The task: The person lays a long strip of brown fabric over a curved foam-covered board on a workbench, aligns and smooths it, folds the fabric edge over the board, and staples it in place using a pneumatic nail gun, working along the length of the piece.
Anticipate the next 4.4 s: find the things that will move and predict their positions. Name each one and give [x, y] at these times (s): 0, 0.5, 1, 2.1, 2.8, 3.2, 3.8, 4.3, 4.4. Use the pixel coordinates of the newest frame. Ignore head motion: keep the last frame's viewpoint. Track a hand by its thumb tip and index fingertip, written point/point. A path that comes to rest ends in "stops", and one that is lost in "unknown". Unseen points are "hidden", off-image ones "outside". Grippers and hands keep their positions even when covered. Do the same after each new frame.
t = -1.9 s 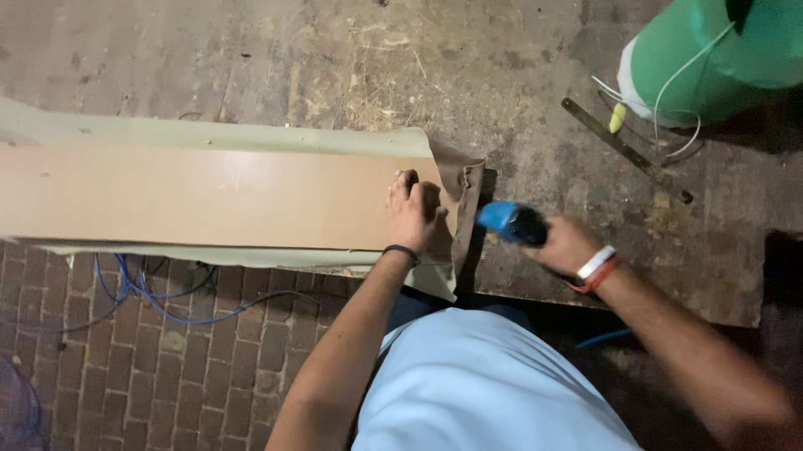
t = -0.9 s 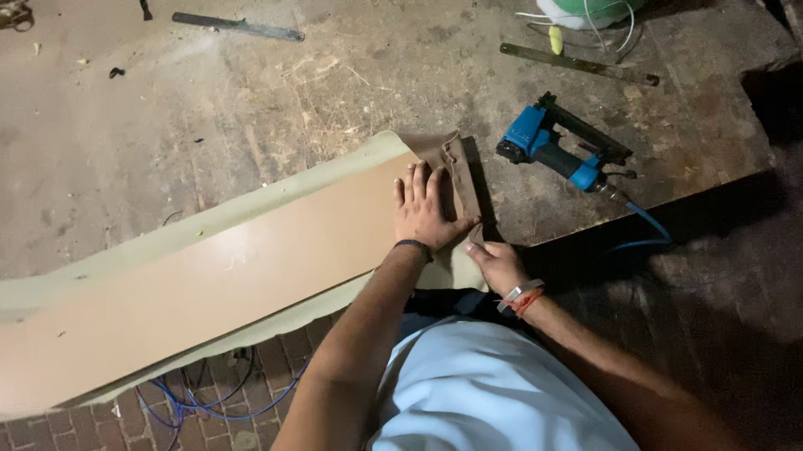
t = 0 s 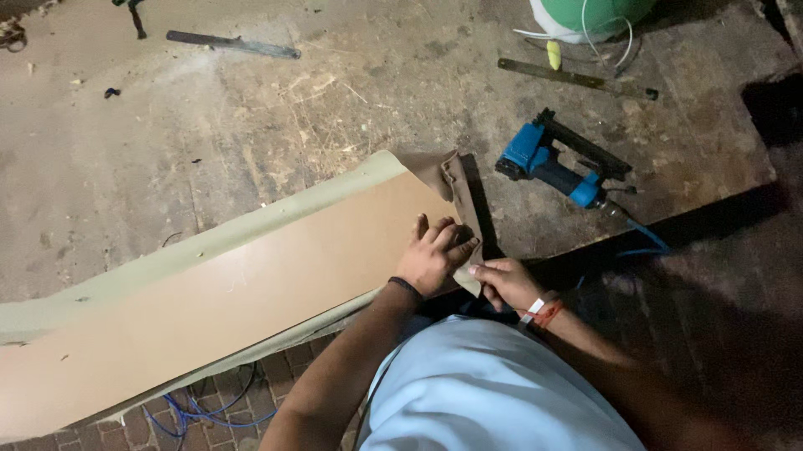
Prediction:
blue pneumatic nail gun: [560, 160] [560, 160] [557, 158] [505, 259] [541, 166] [547, 174] [547, 174] [538, 159] [518, 165]
long curved tan board: [220, 298] [226, 296] [220, 296] [218, 302] [216, 298] [222, 298] [215, 299] [196, 316] [187, 326]
brown fabric strip with pale backing: [220, 239] [229, 238] [223, 241] [221, 244] [211, 241] [214, 236] [206, 241] [190, 263] [185, 265]
left hand: [461, 278]/[474, 242] [472, 278]/[471, 247] [455, 238]/[459, 224] [449, 214]/[451, 213] [419, 212]/[426, 189] [410, 161]/[405, 150] [436, 203]/[442, 182] [446, 221]/[445, 188] [451, 225]/[446, 192]
right hand: [474, 268]/[478, 285] [481, 250]/[482, 263] [527, 196]/[544, 171] [503, 286]/[518, 282] [530, 195]/[546, 153] [460, 219]/[444, 180] [461, 221]/[452, 199] [529, 180]/[547, 145] [505, 180]/[512, 177]

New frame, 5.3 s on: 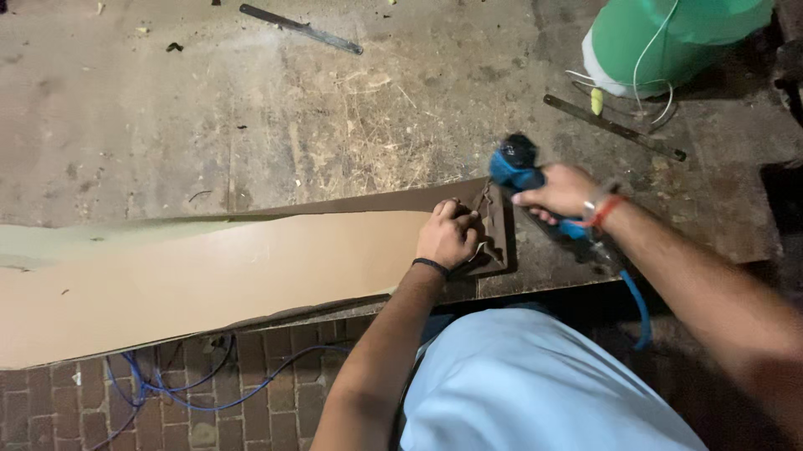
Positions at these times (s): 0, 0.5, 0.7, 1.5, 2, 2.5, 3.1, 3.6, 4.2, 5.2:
blue pneumatic nail gun: [532, 183] [580, 195] [568, 197] [574, 213] [617, 236] [569, 211] [333, 312] [162, 349] outside outside
brown fabric strip with pale backing: [213, 225] [220, 221] [219, 218] [198, 224] [201, 224] [273, 222] [286, 198] [286, 198] [286, 198] [180, 198]
left hand: [471, 229]/[476, 215] [444, 207]/[444, 213] [444, 255]/[429, 238] [347, 243]/[328, 214] [326, 236]/[308, 213] [495, 204]/[485, 183] [220, 391]/[220, 388] [191, 369]/[201, 361] [20, 405]/[32, 398] outside
right hand: [516, 201]/[524, 201] [578, 223]/[582, 196] [561, 229]/[578, 184] [569, 241]/[587, 197] [609, 263]/[619, 247] [568, 243]/[571, 225] [347, 324]/[339, 288] [178, 356]/[177, 313] [10, 308]/outside outside

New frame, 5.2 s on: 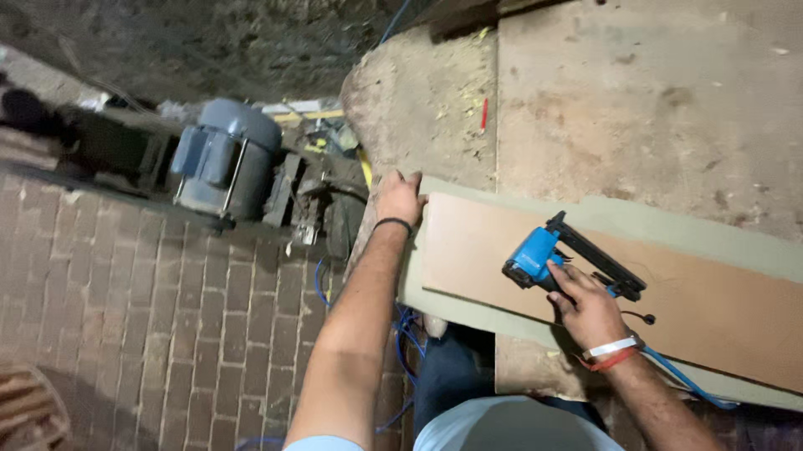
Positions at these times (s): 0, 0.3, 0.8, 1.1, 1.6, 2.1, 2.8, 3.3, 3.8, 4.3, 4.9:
blue pneumatic nail gun: [567, 263] [558, 257] [542, 243] [544, 241] [544, 243] [531, 212] [457, 202] [561, 237] [594, 281] stops
brown fabric strip with pale backing: [640, 223] [657, 229] [644, 239] [653, 249] [654, 241] [676, 233] [670, 234] [667, 225] [661, 220] [660, 219] [660, 228]
left hand: [426, 199]/[418, 176] [430, 183]/[420, 179] [422, 181]/[417, 185] [422, 175]/[417, 180] [436, 193]/[437, 195] [458, 242]/[451, 212] [463, 243]/[450, 238] [416, 270]/[399, 254] [419, 289]/[412, 290] [419, 236]/[440, 228] [453, 271]/[461, 278]
right hand: [551, 297]/[551, 264] [539, 289]/[540, 256] [527, 283]/[530, 251] [527, 283]/[529, 250] [527, 284]/[529, 250] [513, 234]/[524, 205] [457, 214]/[468, 217] [558, 266]/[574, 219] [445, 289]/[455, 301] [430, 270]/[440, 290] [449, 278]/[455, 292]

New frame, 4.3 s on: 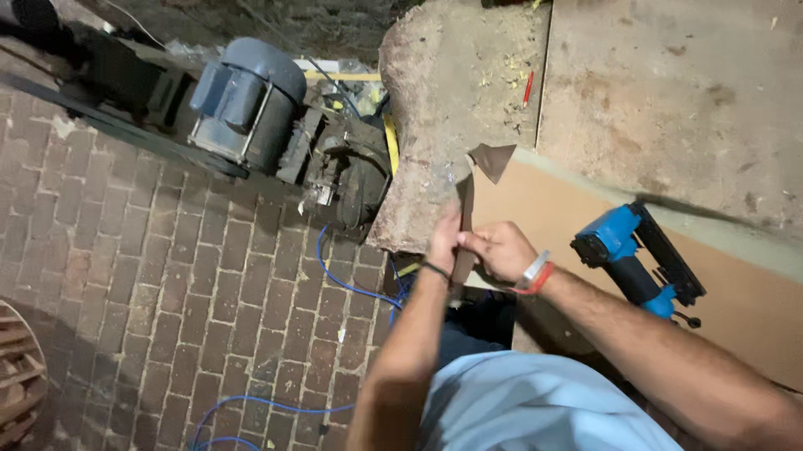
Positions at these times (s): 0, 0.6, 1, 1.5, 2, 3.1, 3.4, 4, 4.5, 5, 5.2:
blue pneumatic nail gun: [637, 257] [637, 257] [635, 259] [520, 255] [537, 243] [651, 274] [651, 274] [632, 273] [556, 211] [524, 198] [536, 197]
brown fabric strip with pale backing: [678, 219] [685, 220] [721, 236] [713, 238] [690, 235] [708, 236] [697, 236] [692, 244] [699, 241] [705, 239] [726, 240]
left hand: [448, 205]/[471, 199] [479, 243]/[486, 252] [490, 254]/[482, 214] [495, 263]/[482, 242] [504, 265]/[484, 211] [493, 202]/[513, 210] [481, 204]/[501, 214] [509, 213]/[511, 212] [512, 212]/[515, 204] [510, 222]/[513, 205] [509, 220]/[512, 206]
right hand: [463, 237]/[470, 258] [481, 247]/[484, 262] [614, 287]/[647, 241] [518, 274]/[528, 273] [530, 271]/[548, 242] [508, 224]/[501, 207] [503, 229]/[499, 219] [606, 304]/[666, 259] [557, 233]/[571, 220] [526, 218]/[541, 208] [538, 219]/[555, 210]

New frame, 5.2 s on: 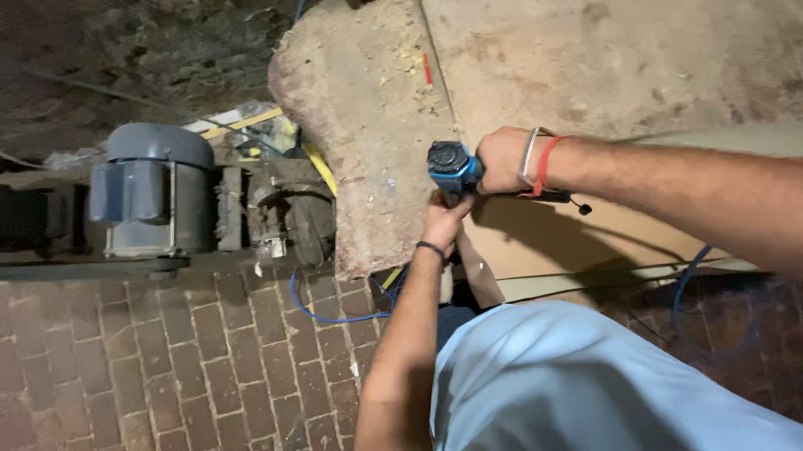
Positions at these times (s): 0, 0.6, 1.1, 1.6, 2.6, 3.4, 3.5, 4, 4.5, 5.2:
blue pneumatic nail gun: [477, 172] [549, 197] [495, 191] [494, 213] [599, 215] [607, 205] [607, 205] [607, 205] [600, 215] [529, 189]
brown fabric strip with pale backing: [652, 140] [648, 156] [644, 150] [647, 159] [662, 155] [665, 151] [669, 149] [676, 151] [673, 153] [678, 157]
left hand: [462, 199]/[459, 185] [465, 221]/[474, 209] [485, 223]/[480, 219] [487, 241]/[481, 218] [462, 197]/[467, 197] [473, 197]/[453, 182] [474, 198]/[460, 184] [474, 192]/[459, 188] [476, 199]/[450, 181] [480, 200]/[448, 175]
right hand: [487, 191]/[499, 175] [553, 218]/[561, 201] [508, 206]/[515, 192] [507, 235]/[520, 212] [594, 245]/[584, 196] [488, 182]/[487, 179] [489, 186]/[489, 182] [495, 217]/[484, 209] [591, 255]/[597, 198] [517, 198]/[528, 202]

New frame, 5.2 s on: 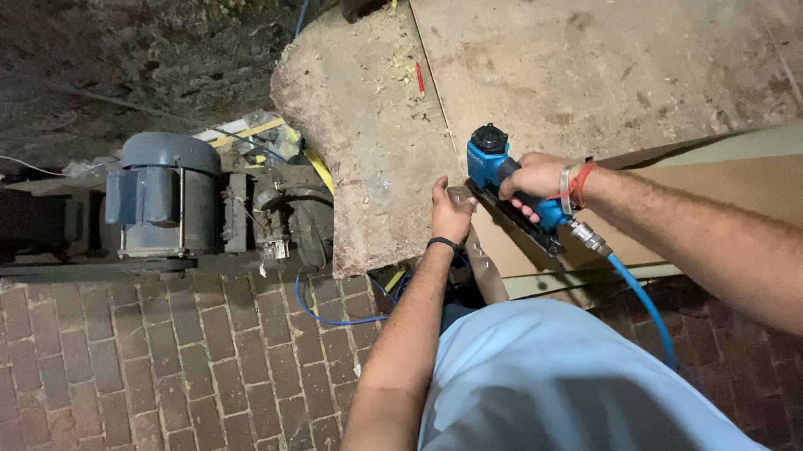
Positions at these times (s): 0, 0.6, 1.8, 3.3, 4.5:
blue pneumatic nail gun: [512, 188] [509, 192] [608, 221] [603, 212] [510, 291]
long curved tan board: [665, 215] [665, 215] [670, 216] [706, 202] [657, 221]
brown fabric strip with pale backing: [659, 157] [655, 155] [652, 162] [700, 156] [655, 160]
left hand: [472, 201]/[441, 177] [471, 205]/[435, 179] [482, 288]/[483, 291] [485, 263]/[468, 224] [479, 247]/[462, 216]
right hand: [502, 197]/[512, 201] [495, 199]/[507, 203] [506, 276]/[500, 273] [576, 250]/[610, 203] [506, 314]/[514, 306]

